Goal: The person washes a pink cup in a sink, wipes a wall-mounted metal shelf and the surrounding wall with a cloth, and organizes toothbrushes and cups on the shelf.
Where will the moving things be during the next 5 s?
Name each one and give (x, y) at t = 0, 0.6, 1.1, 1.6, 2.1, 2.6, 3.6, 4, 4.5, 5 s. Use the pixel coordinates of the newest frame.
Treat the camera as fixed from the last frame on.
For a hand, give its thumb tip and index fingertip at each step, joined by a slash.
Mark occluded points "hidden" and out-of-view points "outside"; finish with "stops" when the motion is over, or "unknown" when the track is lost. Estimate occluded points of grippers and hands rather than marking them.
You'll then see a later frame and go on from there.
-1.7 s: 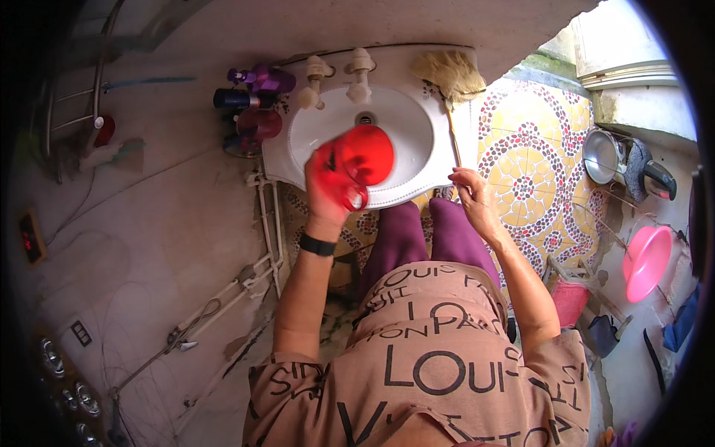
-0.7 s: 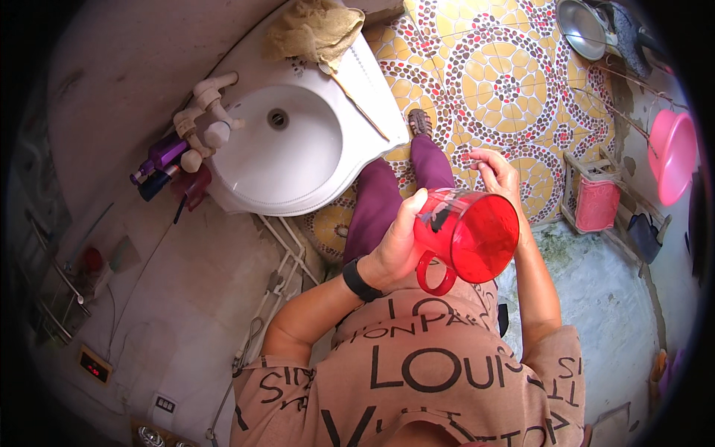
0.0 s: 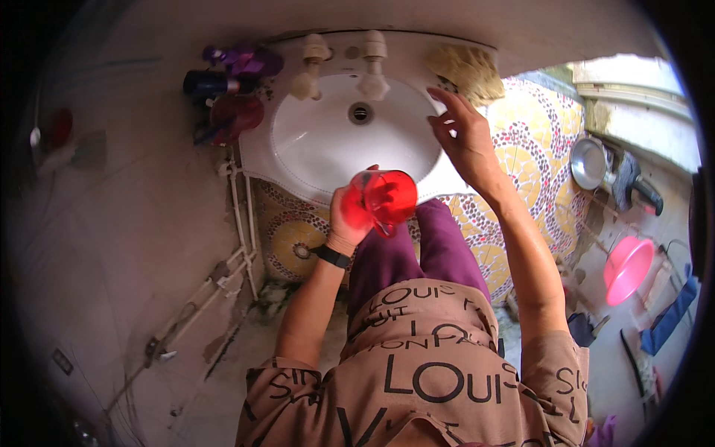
translucent red cup: (382, 198) (361, 145) (370, 135) (384, 113) (379, 105) (376, 100) (373, 115) (369, 134) (360, 157) (355, 158)
white plastic tap knob: (373, 86) (373, 86) (389, 82) (385, 84) (381, 88) (384, 87) (382, 82) (379, 86) stops
left hand: (351, 181)/(379, 169) (330, 140)/(353, 131) (339, 129)/(358, 118) (358, 106)/(369, 101) (354, 102)/(377, 95) (348, 98)/(369, 90) (347, 109)/(360, 104) (339, 124)/(358, 116) (330, 138)/(349, 136) (327, 132)/(347, 133)
right hand: (435, 121)/(432, 99) (361, 90)/(366, 66) (383, 102)/(395, 78) (397, 94)/(381, 80) (388, 89)/(377, 84) (389, 85)/(373, 79) (391, 94)/(381, 80) (373, 100)/(388, 77) (359, 171)/(345, 166) (374, 183)/(359, 180)

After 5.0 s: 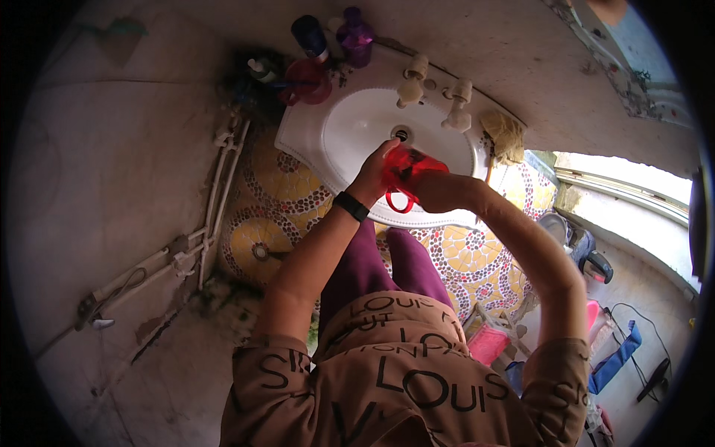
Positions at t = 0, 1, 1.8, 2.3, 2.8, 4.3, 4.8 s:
translucent red cup: (409, 170) (401, 162) (392, 142) (385, 139) (394, 146) (440, 166) (429, 152)
yellow cloth: (504, 135) (504, 135) (504, 135) (504, 135) (504, 135) (480, 161) (447, 125)
left hand: (394, 138)/(410, 146) (378, 141)/(392, 134) (376, 124)/(372, 129) (352, 126)/(355, 134) (366, 138)/(371, 126) (446, 190)/(445, 185) (447, 180)/(443, 180)
right hand: (422, 195)/(406, 189) (425, 151)/(425, 161) (393, 145)/(423, 121) (407, 155)/(382, 150) (397, 169)/(413, 131) (487, 177)/(495, 163) (466, 154)/(464, 135)

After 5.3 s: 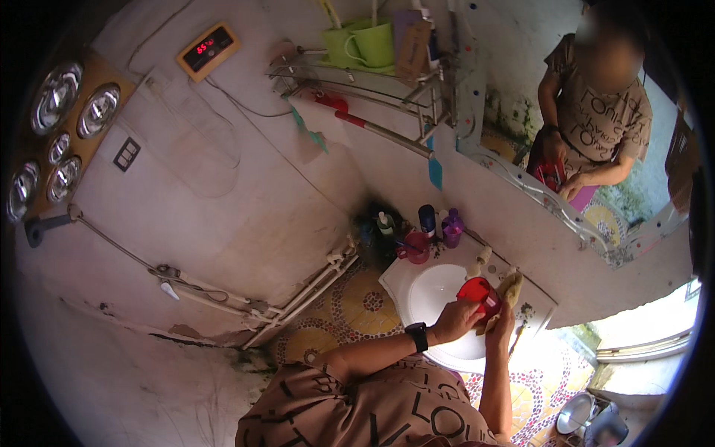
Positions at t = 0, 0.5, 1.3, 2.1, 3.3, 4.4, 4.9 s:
translucent red cup: (479, 297) (471, 282) (483, 297) (480, 321) (358, 240) (273, 164) (255, 85)
yellow cloth: (508, 293) (494, 310) (502, 315) (495, 302) (439, 301) (391, 214) (361, 61)
left hand: (482, 316)/(482, 306) (448, 263)/(458, 267) (478, 321)/(465, 316) (475, 315)/(489, 281) (341, 249)/(347, 261) (283, 170)/(291, 178) (265, 98)/(277, 100)
right hand: (512, 299)/(501, 291) (512, 305)/(500, 297) (520, 313)/(512, 302) (493, 318)/(482, 307) (452, 290)/(442, 284) (388, 205)/(387, 196) (313, 54)/(328, 45)

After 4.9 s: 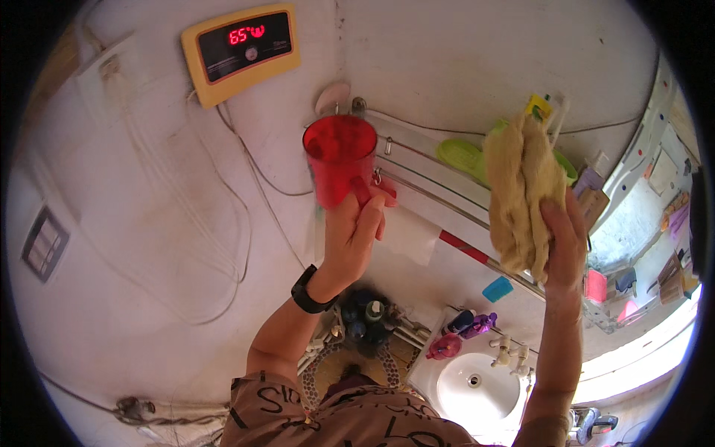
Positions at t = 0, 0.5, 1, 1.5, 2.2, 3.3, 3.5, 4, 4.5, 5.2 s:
translucent red cup: (341, 160) (323, 141) (297, 124) (309, 133) (317, 149) (302, 195) (303, 200) (310, 208) (317, 212) (327, 213)
yellow cloth: (523, 192) (421, 112) (423, 89) (392, 134) (385, 131) (352, 116) (358, 114) (341, 117) (374, 125) (358, 124)
left hand: (373, 199)/(387, 207) (370, 164)/(375, 139) (358, 153)/(363, 139) (357, 154)/(360, 137) (358, 160)/(365, 149) (337, 218)/(347, 219) (341, 225)/(348, 224) (345, 232)/(353, 236) (348, 241)/(357, 245) (353, 244)/(363, 252)
right hand: (549, 200)/(533, 174) (437, 110)/(433, 97) (439, 91)/(437, 80) (414, 145)/(417, 143) (399, 138)/(404, 134) (370, 120)/(365, 118) (375, 120)/(369, 116) (362, 121)/(356, 119) (375, 124)/(369, 124) (385, 133)/(380, 131)

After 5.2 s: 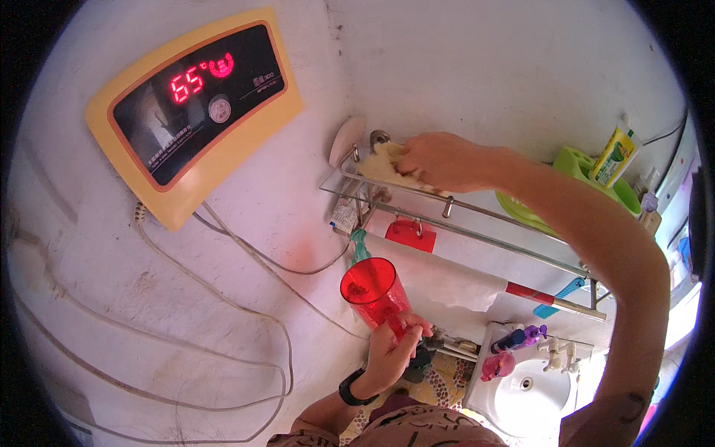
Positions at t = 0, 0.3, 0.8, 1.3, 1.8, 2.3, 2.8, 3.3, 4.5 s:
translucent red cup: (374, 292) (362, 303) (384, 312) (384, 315) (395, 319) (362, 297) (370, 311) (354, 292) (543, 155)
yellow cloth: (388, 167) (452, 184) (489, 183) (333, 179) (432, 165) (424, 148) (426, 162) (447, 152) (524, 395)
left hand: (416, 325)/(428, 329) (410, 335)/(421, 339) (403, 352)/(430, 359) (388, 356)/(410, 372) (374, 359)/(393, 375) (322, 354)/(343, 371) (338, 367)/(351, 367) (309, 356)/(333, 362) (506, 228)/(504, 224)
right hand: (426, 175)/(418, 172) (474, 183)/(461, 183) (482, 174)/(476, 169) (342, 216)/(344, 207) (439, 168)/(438, 165) (432, 154)/(415, 140) (440, 164)/(424, 157) (469, 146)/(447, 130) (535, 398)/(532, 385)

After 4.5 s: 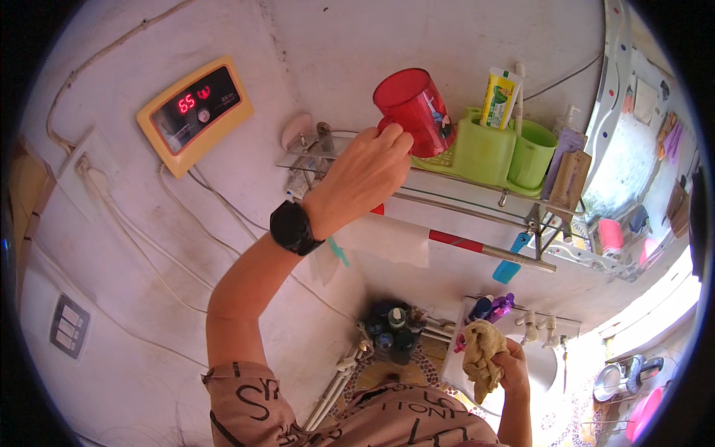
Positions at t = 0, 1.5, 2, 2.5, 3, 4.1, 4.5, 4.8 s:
translucent red cup: (414, 112) (436, 125) stops
yellow cloth: (481, 355) (467, 299) (400, 307) (395, 312) (394, 321) (446, 355) (445, 361) (451, 346)
tan wooden toothbrush: (565, 363) (565, 363) (565, 363) (565, 363) (565, 363) (565, 363) (571, 365) (617, 317)
yellow toothpaste tube: (499, 98) (499, 98) (499, 98) (504, 94) (510, 117) (507, 106) stops
left hand: (391, 170)/(389, 168) (474, 309)/(473, 269) (393, 284)/(403, 264) (389, 292)/(399, 274) (391, 300)/(400, 283) (437, 321)/(448, 324) (435, 331)/(446, 333) (440, 317)/(453, 321)
right hand: (494, 359)/(489, 345) (472, 321)/(477, 294) (527, 99)/(547, 75) (508, 91)/(515, 97) (536, 122)/(527, 106) (557, 385)/(559, 383) (564, 374)/(566, 374) (616, 322)/(615, 316)

